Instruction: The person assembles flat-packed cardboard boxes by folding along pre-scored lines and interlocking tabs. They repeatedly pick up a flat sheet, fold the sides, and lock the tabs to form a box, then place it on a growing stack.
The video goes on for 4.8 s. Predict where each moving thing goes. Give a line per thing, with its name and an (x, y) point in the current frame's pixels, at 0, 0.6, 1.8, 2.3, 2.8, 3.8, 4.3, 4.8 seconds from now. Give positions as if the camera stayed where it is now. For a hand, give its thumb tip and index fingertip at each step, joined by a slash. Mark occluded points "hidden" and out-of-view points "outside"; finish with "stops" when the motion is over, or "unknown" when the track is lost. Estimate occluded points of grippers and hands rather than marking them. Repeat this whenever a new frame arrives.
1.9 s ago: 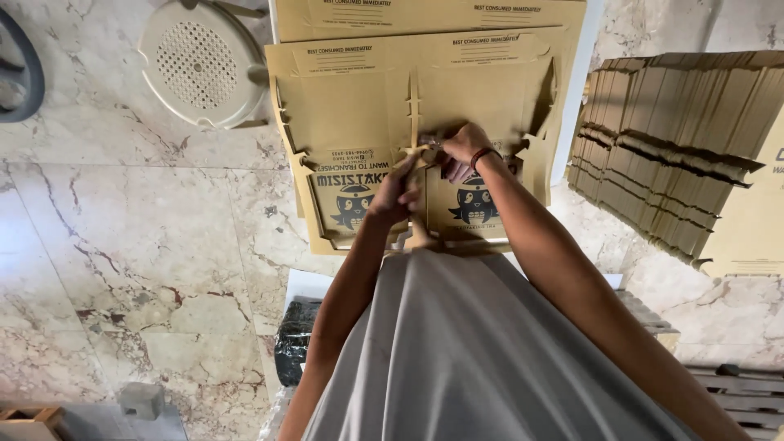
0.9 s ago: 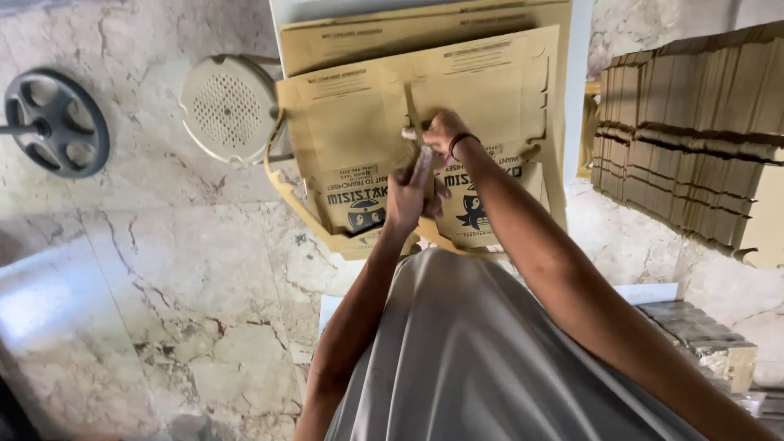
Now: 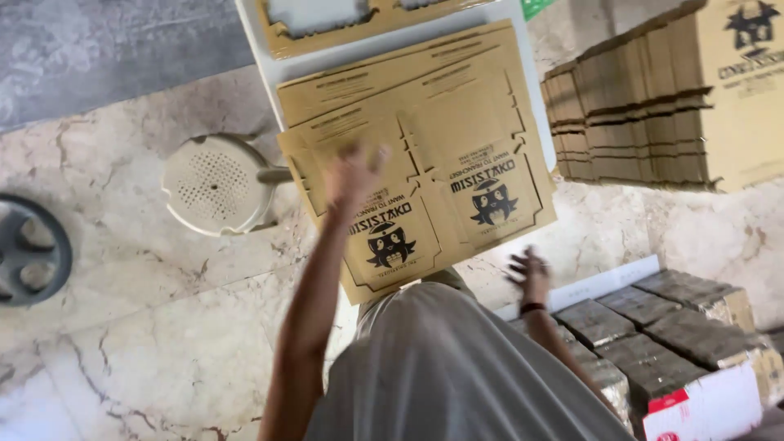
large printed die-cut cardboard sheet: (416, 172) (396, 215) (423, 200) (407, 184) (417, 187) (435, 178) (433, 174) (426, 173)
left hand: (391, 144)/(372, 146) (309, 218)/(301, 208) (335, 302)/(329, 294) (330, 276)/(319, 268) (332, 281)/(314, 265) (527, 213)/(499, 166) (517, 218)/(505, 167) (514, 226)/(505, 167)
right hand: (528, 244)/(524, 253) (425, 285)/(435, 274) (530, 248)/(530, 244) (524, 222)/(523, 223) (529, 229)/(530, 228) (537, 229)/(538, 232) (531, 223)/(533, 217) (533, 226)/(537, 226)

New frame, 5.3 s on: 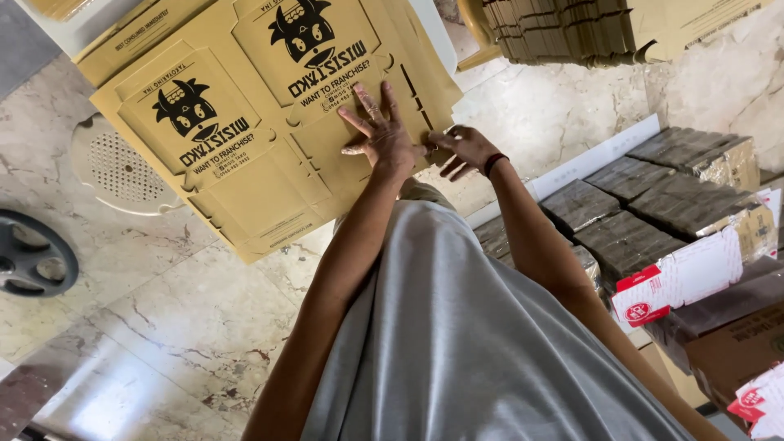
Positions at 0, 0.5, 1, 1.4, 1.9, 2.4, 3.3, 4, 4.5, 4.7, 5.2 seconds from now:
large printed die-cut cardboard sheet: (279, 120) (280, 119) (282, 123) (286, 126) (283, 116) (286, 119) (286, 119) (285, 109) (295, 117) (294, 119) (288, 106)
left hand: (426, 152)/(378, 85) (401, 149)/(385, 85) (376, 146)/(382, 96) (356, 171)/(384, 153) (332, 168)/(379, 156) (335, 167)/(374, 138) (324, 159)/(372, 143) (366, 164)/(374, 147) (417, 181)/(411, 156) (418, 167)/(414, 141) (422, 178)/(417, 173)
right hand: (429, 136)/(439, 145) (423, 162)/(445, 169) (434, 151)/(419, 170) (368, 183)/(368, 205) (362, 181)/(357, 197) (333, 204)/(329, 219) (327, 195)/(332, 196) (446, 145)/(432, 151) (457, 131)/(437, 136) (464, 130)/(441, 135) (446, 147)/(432, 156)

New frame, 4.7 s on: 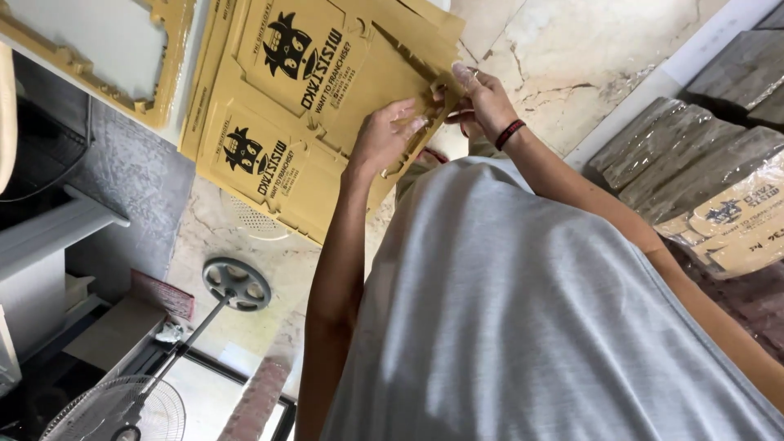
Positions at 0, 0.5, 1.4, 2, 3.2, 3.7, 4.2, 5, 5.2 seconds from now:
large printed die-cut cardboard sheet: (316, 129) (310, 120) (294, 133) (288, 135) (317, 130) (305, 117) (319, 135) (318, 139) (318, 142)
single printed cardboard box blank: hidden hidden (370, 32) outside outside outside outside outside hidden
left hand: (422, 127)/(415, 102) (427, 137)/(422, 134) (381, 187)/(372, 188) (431, 123)/(424, 99) (348, 252)/(348, 274) (327, 247)/(324, 244) (322, 250)/(304, 249) (353, 180)/(302, 163) (343, 186)/(348, 157)
right hand: (456, 66)/(442, 81) (454, 91)/(452, 106) (450, 40)/(467, 62) unknown

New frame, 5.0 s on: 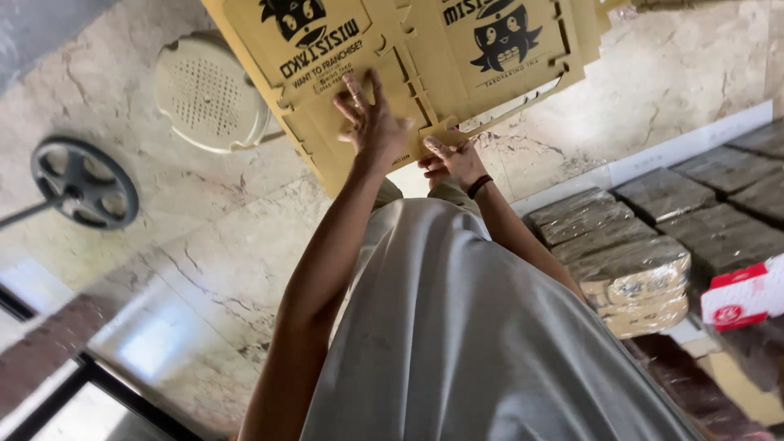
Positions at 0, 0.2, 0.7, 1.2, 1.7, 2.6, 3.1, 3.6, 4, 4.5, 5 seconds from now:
large printed die-cut cardboard sheet: (392, 51) (393, 54) (386, 64) (386, 75) (389, 64) (388, 67) (387, 67) (381, 59) (367, 72) (358, 74) (378, 50)
left hand: (411, 118)/(368, 66) (401, 118)/(438, 88) (410, 136)/(419, 142) (414, 137)/(428, 141) (402, 132)/(440, 133) (410, 157)/(392, 95) (411, 156)/(388, 103) (373, 153)/(395, 126) (354, 160)/(399, 156) (340, 160)/(388, 169) (345, 173)/(390, 170)
right hand: (425, 140)/(423, 147) (429, 140)/(444, 154) (421, 148)/(425, 157) (420, 148)/(429, 143) (421, 153)/(426, 156) (416, 156)/(411, 174) (410, 158)/(409, 183) (394, 165)/(395, 182) (388, 167)/(388, 189) (350, 191)/(351, 199) (354, 189)/(350, 201)

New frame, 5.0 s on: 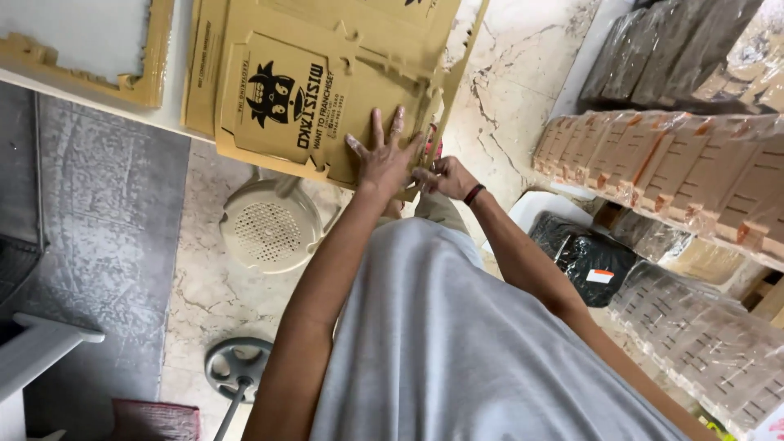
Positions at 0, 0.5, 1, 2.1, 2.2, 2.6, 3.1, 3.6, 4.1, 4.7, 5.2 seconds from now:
large printed die-cut cardboard sheet: (343, 64) (342, 92) (360, 70) (354, 78) (355, 80) (353, 84) (353, 86) (348, 85) (347, 80) (347, 37) (361, 35)
left hand: (396, 171)/(427, 136) (346, 127)/(324, 89) (280, 167)/(263, 164) (344, 155)/(320, 117) (406, 169)/(395, 114) (418, 172)/(427, 114) (403, 170)/(430, 120) (418, 172)/(434, 123) (408, 169)/(435, 124) (384, 167)/(370, 142) outside
right hand: (414, 176)/(420, 190) (404, 184)/(407, 182) (445, 177)/(445, 175) (422, 185)/(422, 187) (426, 187)/(426, 191) (428, 183)/(432, 199) (427, 176)/(418, 191) (425, 169)/(418, 184) (428, 177)/(424, 176) (457, 195)/(462, 194) (589, 127)/(593, 123)

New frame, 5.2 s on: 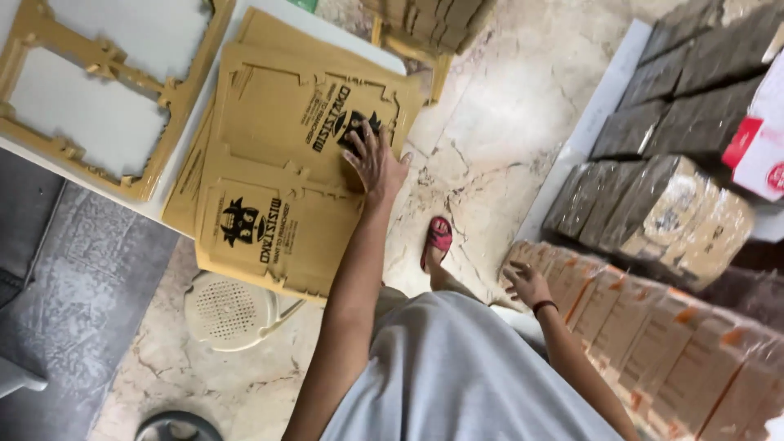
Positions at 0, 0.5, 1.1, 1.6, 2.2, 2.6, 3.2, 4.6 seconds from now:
left hand: (408, 155)/(384, 125) (412, 146)/(386, 120) (282, 279)/(260, 290) (273, 273)/(259, 278) (270, 272)/(247, 282) (269, 273)/(239, 259) (286, 284)/(253, 261) (282, 281)/(266, 264)
right hand: (498, 264)/(508, 260) (481, 195)/(488, 189) (395, 94)/(398, 80) (406, 83)/(406, 81) (379, 85)/(382, 73) (345, 76)/(299, 79) (336, 70)/(309, 76) (331, 74)/(312, 76)

